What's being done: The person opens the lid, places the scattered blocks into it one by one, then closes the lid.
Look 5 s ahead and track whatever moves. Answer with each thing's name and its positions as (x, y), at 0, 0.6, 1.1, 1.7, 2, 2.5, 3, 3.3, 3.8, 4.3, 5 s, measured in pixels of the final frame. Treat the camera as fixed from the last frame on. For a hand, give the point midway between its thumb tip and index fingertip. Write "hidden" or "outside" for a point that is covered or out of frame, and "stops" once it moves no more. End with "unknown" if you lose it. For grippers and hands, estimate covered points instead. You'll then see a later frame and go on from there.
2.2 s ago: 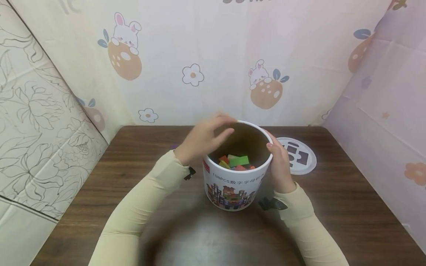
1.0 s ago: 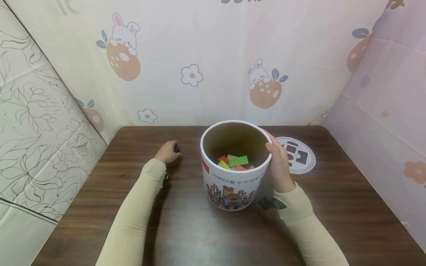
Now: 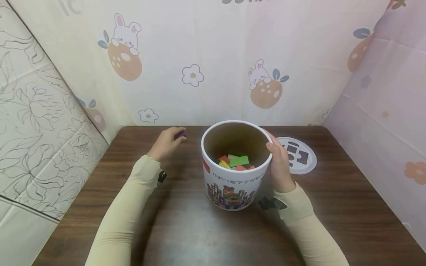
purple block: (180, 134) (207, 124) (241, 131) (235, 152) (233, 162) stops
left hand: (192, 134) (221, 123) (255, 132) (258, 143) (258, 141) (247, 127) (219, 125) (213, 128) (215, 132) stops
right hand: (271, 135) (272, 135) (272, 135) (272, 136) (272, 136) (272, 135) (272, 135) (272, 135) (272, 135) (270, 134) (307, 124)

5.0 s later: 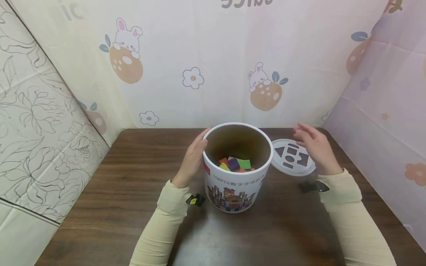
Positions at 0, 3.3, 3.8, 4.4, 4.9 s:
white shape-sorter lid: (293, 157) hidden (274, 122) (268, 113) (246, 116)

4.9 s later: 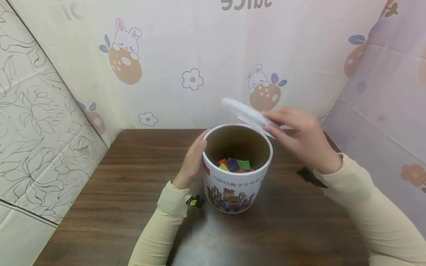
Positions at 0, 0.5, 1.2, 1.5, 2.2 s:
white shape-sorter lid: (250, 118) (240, 135) (239, 146) stops
right hand: (270, 123) (248, 154) (241, 173) (240, 175) (272, 141)

